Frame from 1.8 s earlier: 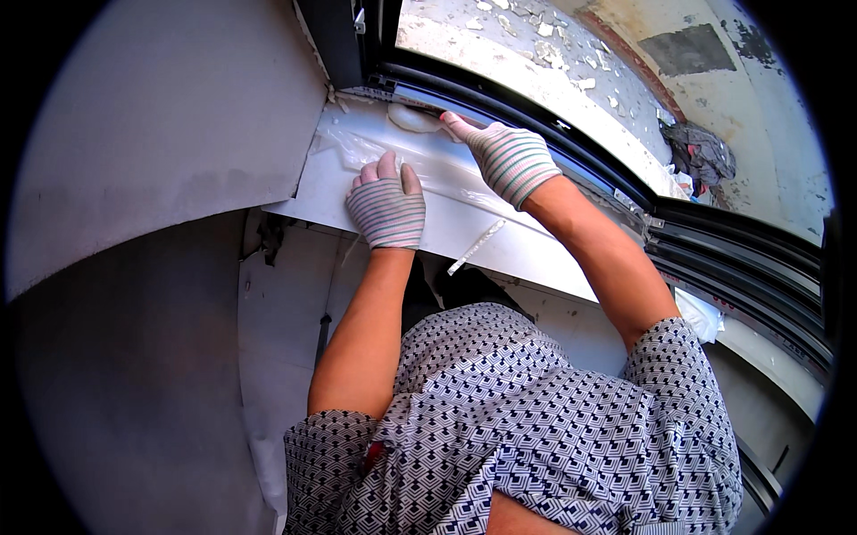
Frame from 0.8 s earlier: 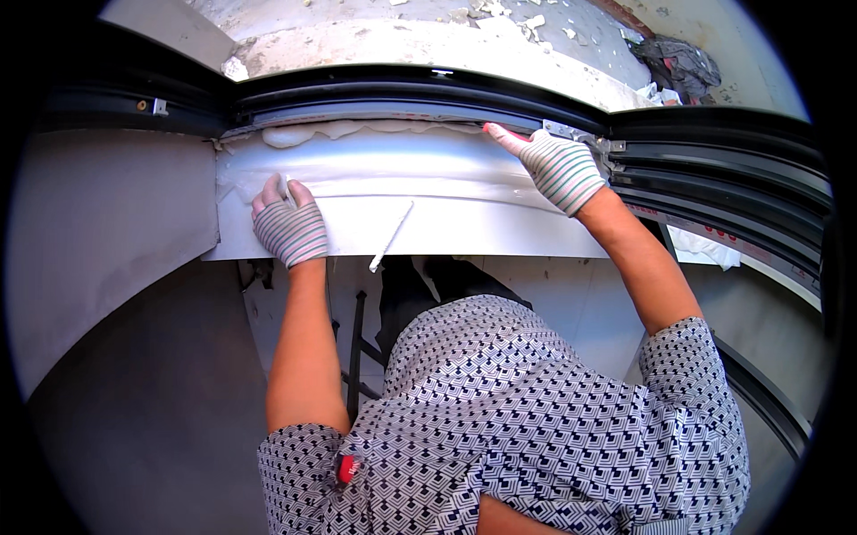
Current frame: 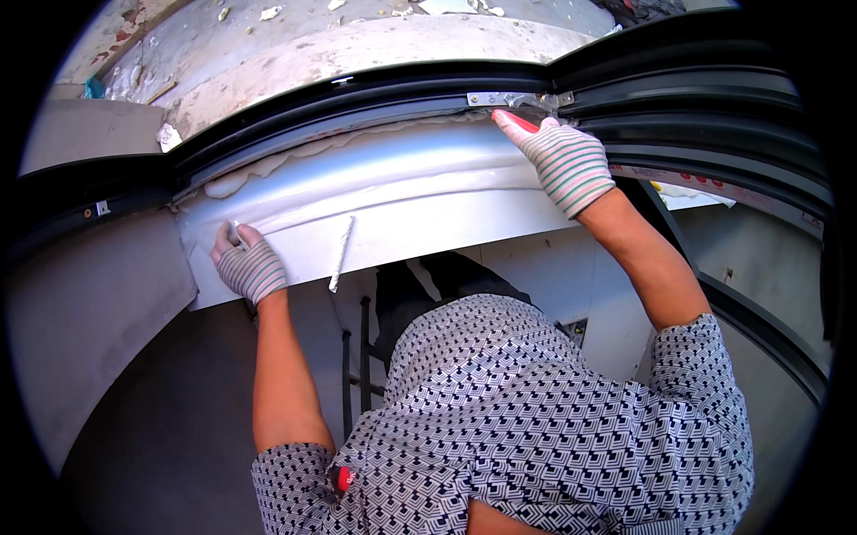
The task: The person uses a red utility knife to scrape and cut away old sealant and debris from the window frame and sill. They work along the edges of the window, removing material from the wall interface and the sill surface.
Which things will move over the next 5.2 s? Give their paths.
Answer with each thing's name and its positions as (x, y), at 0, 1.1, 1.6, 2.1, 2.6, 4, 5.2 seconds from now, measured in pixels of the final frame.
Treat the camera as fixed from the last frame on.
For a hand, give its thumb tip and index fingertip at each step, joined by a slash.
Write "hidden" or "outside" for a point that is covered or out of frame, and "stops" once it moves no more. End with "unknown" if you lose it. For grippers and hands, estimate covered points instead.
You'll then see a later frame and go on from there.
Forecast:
red utility knife: (516, 122) (280, 201) (272, 193) (333, 161) (433, 138) (449, 172) (490, 164)
lumpy white foam strip: (341, 139) (341, 139) (341, 139) (341, 139) (327, 141) (376, 179) (419, 142)
left hand: (242, 226)/(226, 225) (276, 220)/(256, 222) (283, 213)/(263, 218) (269, 217)/(254, 204) (240, 177)/(211, 179) (369, 187)/(355, 161) (410, 152)/(406, 115)
right hand: (550, 141)/(503, 108) (318, 221)/(281, 201) (277, 217)/(269, 194) (354, 184)/(339, 162) (447, 150)/(438, 138) (464, 198)/(454, 166) (495, 192)/(507, 160)

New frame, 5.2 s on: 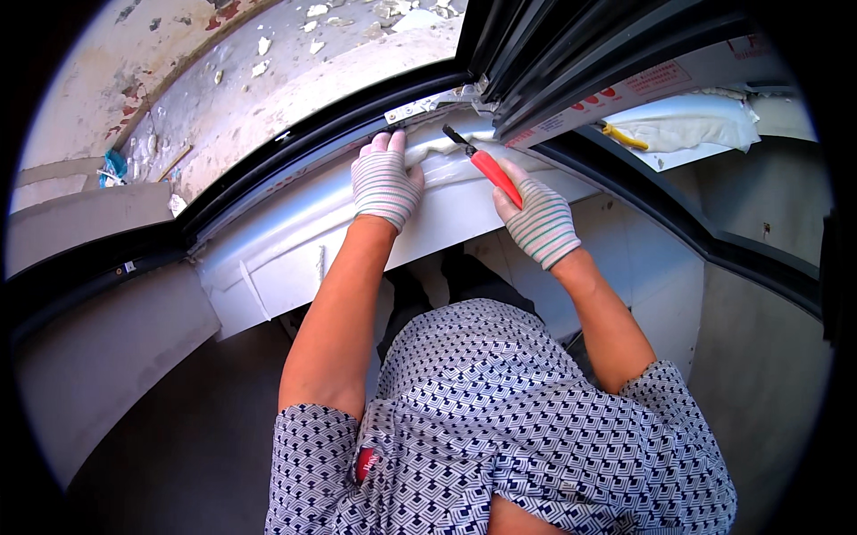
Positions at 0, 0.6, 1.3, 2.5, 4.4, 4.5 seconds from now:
red utility knife: (487, 166) (427, 132) (493, 143) (457, 145) (470, 200) (468, 198)
lumpy white foam strip: (431, 150) (436, 156) (462, 159) (501, 154) (409, 148) (407, 148)
left hand: (412, 168)/(399, 134) (424, 181)/(416, 156) (439, 193)/(434, 169) (447, 166)/(455, 175) (388, 174)/(379, 156) (389, 180)/(379, 162)
right hand: (498, 192)/(504, 158) (460, 134)/(455, 120) (510, 159)/(512, 145) (446, 162)/(435, 167) (479, 223)/(473, 210) (477, 224)/(476, 208)

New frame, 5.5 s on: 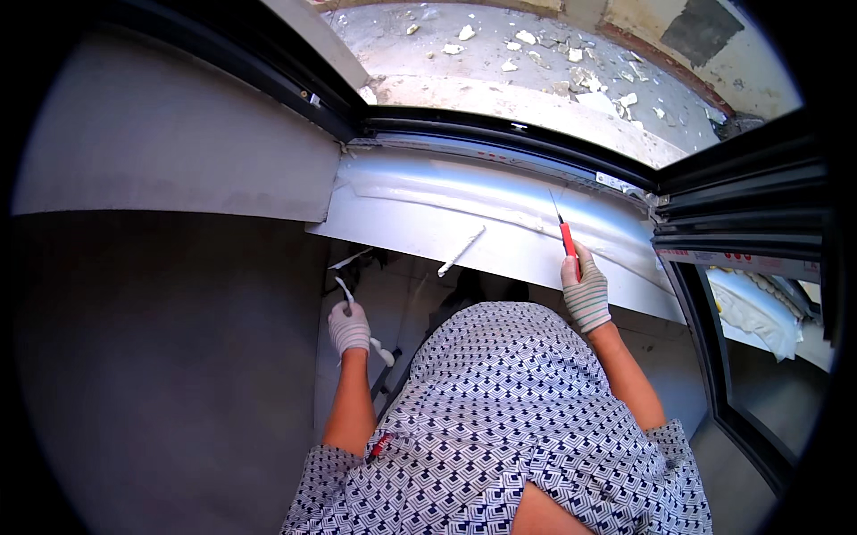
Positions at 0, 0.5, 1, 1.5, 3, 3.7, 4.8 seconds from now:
red utility knife: (566, 238) (536, 241) (529, 237) (416, 162) (412, 173) (436, 173) (409, 171)
left hand: (353, 305)/(345, 305) (381, 164)/(355, 150) (384, 169)/(365, 160) (426, 223)/(417, 206) (444, 229)/(436, 211) (435, 228)/(428, 209) (436, 229)/(431, 209)
right hand: (569, 259)/(572, 241) (540, 260)/(543, 239) (535, 257)/(537, 235) (434, 172)/(428, 157) (433, 215)/(411, 173) (459, 207)/(436, 173) (429, 175)/(410, 168)

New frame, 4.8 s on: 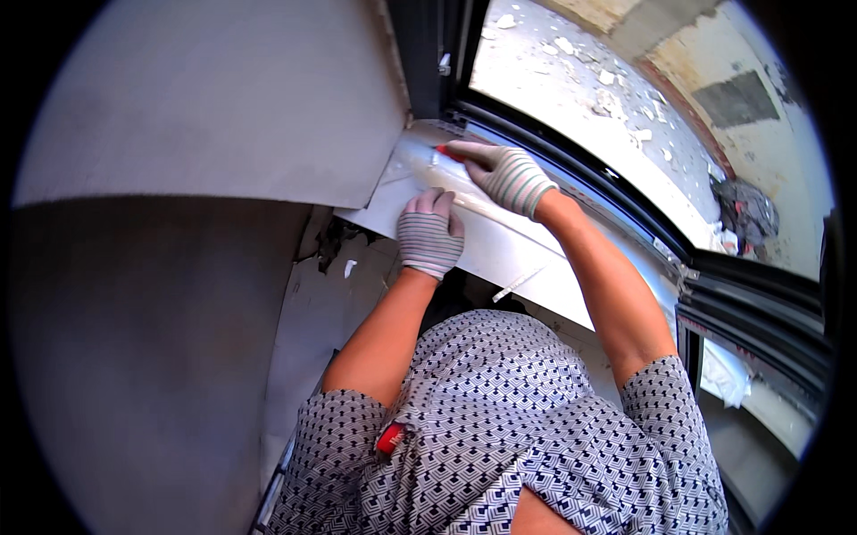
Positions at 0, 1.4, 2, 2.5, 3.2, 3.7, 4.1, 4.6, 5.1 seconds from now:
red utility knife: (446, 150) (447, 131) (467, 143) (477, 157) hidden hidden hidden (439, 147) (540, 158)
left hand: (450, 214)/(451, 194) (454, 245)/(453, 242) (453, 179)/(455, 177) (455, 132)/(476, 148) (450, 131)/(474, 142) (444, 129)/(462, 135) (440, 125)/(463, 132) (414, 160)/(430, 166) (411, 129)/(420, 138)
right hand: (467, 161)/(447, 147) (454, 141)/(432, 128) (484, 156)/(472, 134) (482, 158)/(469, 133) (471, 150)/(462, 136) (457, 153)/(458, 140) (455, 151)/(459, 141) (455, 146)/(446, 139) (557, 180)/(552, 156)

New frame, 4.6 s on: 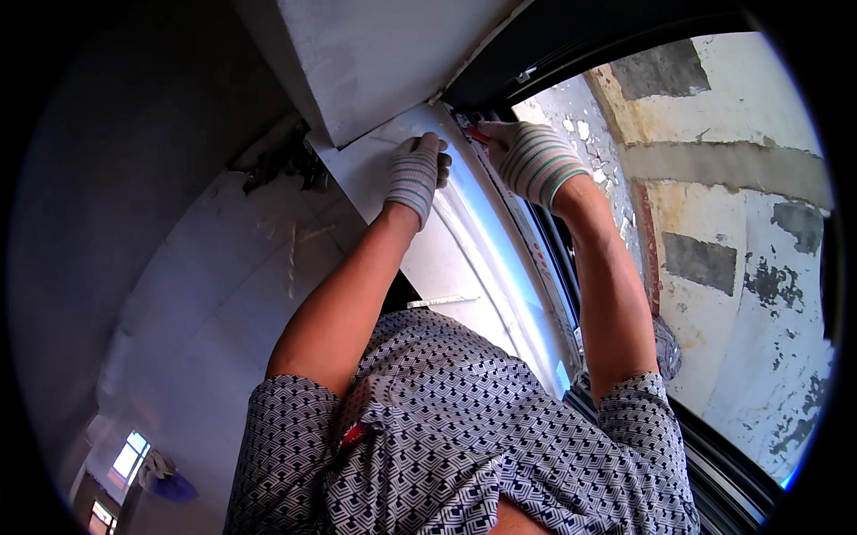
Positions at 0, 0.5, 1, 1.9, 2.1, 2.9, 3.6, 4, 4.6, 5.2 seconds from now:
red utility knife: (477, 134) (547, 193) (549, 217) (541, 214) (538, 215) (542, 208) (539, 204) (474, 251) (453, 314) (406, 354)
long protective tape strip: (533, 243) (533, 243) (533, 243) (533, 243) (533, 243) (480, 166) (492, 192) (530, 274) (524, 303) (459, 347)
left hand: (435, 131)/(445, 144) (445, 105)/(447, 117) (434, 112)/(433, 117) (431, 123)/(417, 131) (426, 130)/(409, 117) (438, 228)/(420, 220) (461, 192)/(455, 185) (424, 328)/(419, 321) (398, 360)/(396, 351) (484, 352)/(486, 345)
right hand: (495, 141)/(484, 131) (553, 217)/(555, 197) (548, 234)/(556, 218) (539, 231)/(550, 216) (535, 233)/(547, 217) (538, 223)/(551, 210) (530, 217)/(538, 212) (471, 272)/(482, 267) (455, 327)/(455, 329) (406, 364)/(403, 368)

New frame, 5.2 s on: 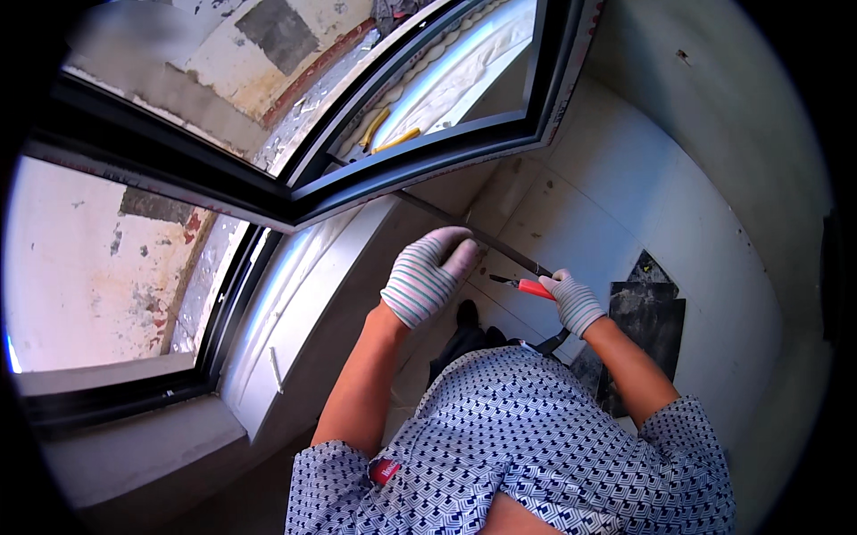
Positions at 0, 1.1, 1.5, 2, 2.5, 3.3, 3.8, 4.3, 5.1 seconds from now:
red utility knife: (530, 286) (481, 298) (477, 298) (471, 268) (544, 191) (763, 262) (739, 445) (758, 347) (709, 152)
long protective tape strip: (495, 245) (458, 271) (465, 264) (402, 213) (446, 195) (546, 180) (580, 215) (484, 244) (668, 161)
black-framed window sash: (402, 100) (355, 158) (318, 255) (192, 356) (166, 369) (159, 397) stops
left hand: (475, 248)/(471, 236) (461, 156)/(440, 152) (435, 279)/(424, 271) (328, 410)/(323, 390) (267, 440)/(265, 417) (382, 239)/(401, 240) (399, 125)/(423, 131) (457, 147)/(466, 161) (672, 231)/(665, 223)
right hand: (542, 286)/(550, 281) (498, 297)/(497, 292) (503, 288)/(494, 285) (496, 269)/(475, 263) (549, 244)/(527, 227) (725, 276)/(740, 249) (743, 425)/(748, 417) (738, 336)/(745, 332) (696, 181)/(689, 178)

